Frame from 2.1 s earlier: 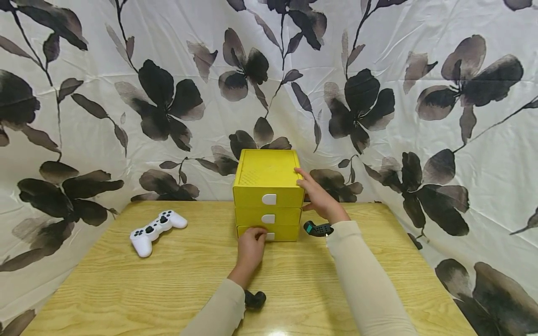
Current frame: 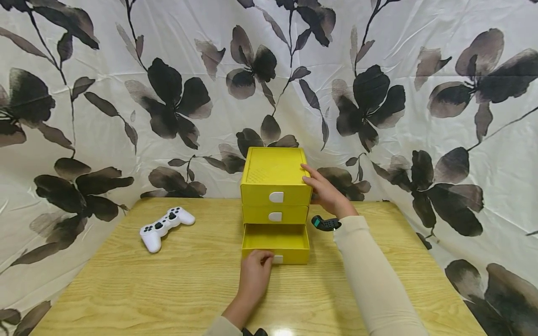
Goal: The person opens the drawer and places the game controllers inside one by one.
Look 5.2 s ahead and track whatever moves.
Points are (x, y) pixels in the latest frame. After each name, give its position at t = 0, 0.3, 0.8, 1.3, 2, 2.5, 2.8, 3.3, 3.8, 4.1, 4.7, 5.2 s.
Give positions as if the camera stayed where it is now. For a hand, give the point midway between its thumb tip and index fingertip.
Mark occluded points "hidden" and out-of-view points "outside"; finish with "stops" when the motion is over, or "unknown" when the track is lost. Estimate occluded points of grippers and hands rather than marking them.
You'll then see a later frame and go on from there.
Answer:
left hand: (266, 254) (265, 256) (259, 254) (238, 239) (209, 221) (191, 212) (184, 211) (176, 210) (171, 212) (170, 213) (172, 217) (167, 222)

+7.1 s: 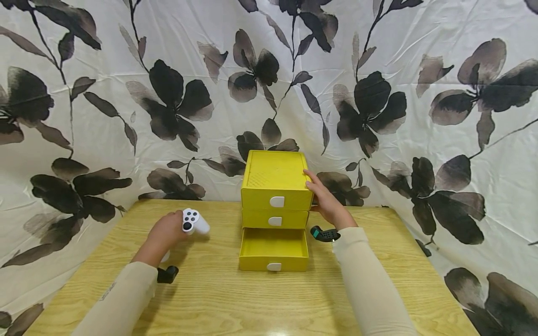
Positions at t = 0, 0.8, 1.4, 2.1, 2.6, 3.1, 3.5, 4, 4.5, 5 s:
white game controller: (180, 227) (193, 228) (202, 228) (217, 230) (228, 229) (236, 230) (243, 227) (253, 226) (261, 226) (267, 225)
left hand: (179, 225) (191, 227) (200, 229) (213, 232) (222, 233) (232, 233) (240, 232) (248, 230) (256, 228) (263, 225)

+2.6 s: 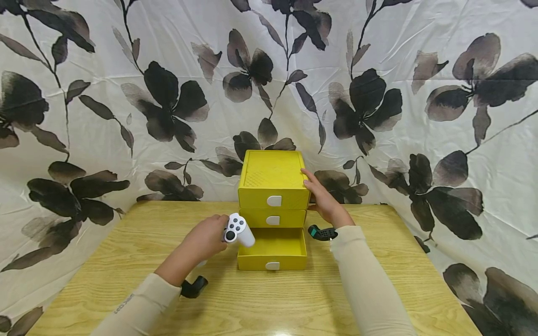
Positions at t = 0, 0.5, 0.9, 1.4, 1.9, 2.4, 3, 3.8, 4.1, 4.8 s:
white game controller: (224, 230) (232, 230) (239, 227) (249, 226) (257, 225) (263, 224) (272, 225) (276, 234) (276, 236) (276, 240)
left hand: (219, 234) (228, 233) (236, 232) (245, 230) (252, 228) (259, 225) (267, 224) (272, 234) (272, 236) (272, 241)

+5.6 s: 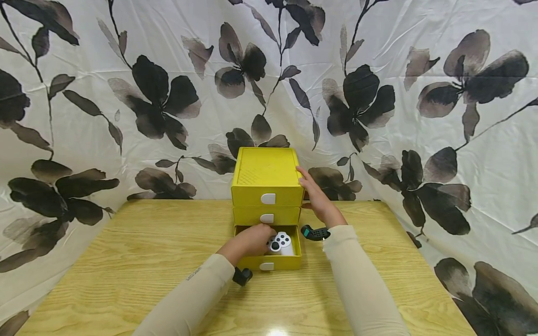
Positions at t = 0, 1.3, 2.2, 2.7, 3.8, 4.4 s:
left hand: (266, 245) (265, 239) (261, 242) (260, 250) (257, 263) (259, 267)

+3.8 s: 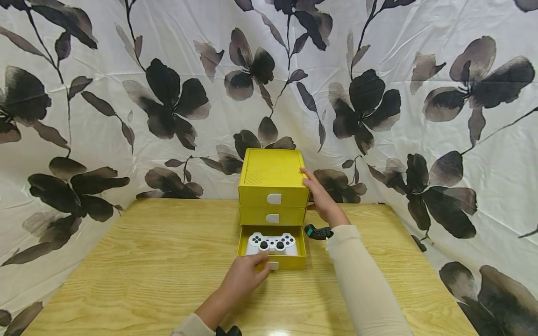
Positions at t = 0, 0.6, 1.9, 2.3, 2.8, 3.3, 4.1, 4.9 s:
yellow drawer with white pull tab: (272, 259) (272, 259) (272, 259) (272, 256) (272, 248) (272, 242) (272, 234) (273, 232)
left hand: (263, 261) (265, 266) (265, 262) (264, 258) (264, 250) (265, 242) (265, 234) (265, 231)

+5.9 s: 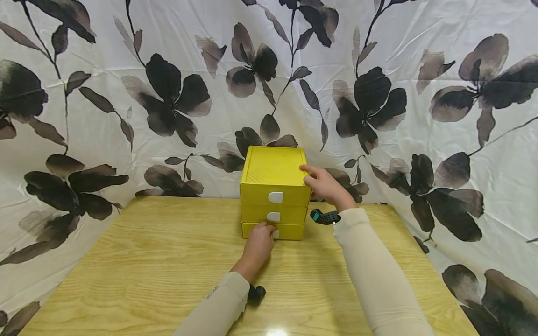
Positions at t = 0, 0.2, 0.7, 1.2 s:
right hand: (293, 172) (294, 172) (293, 173) (291, 183)

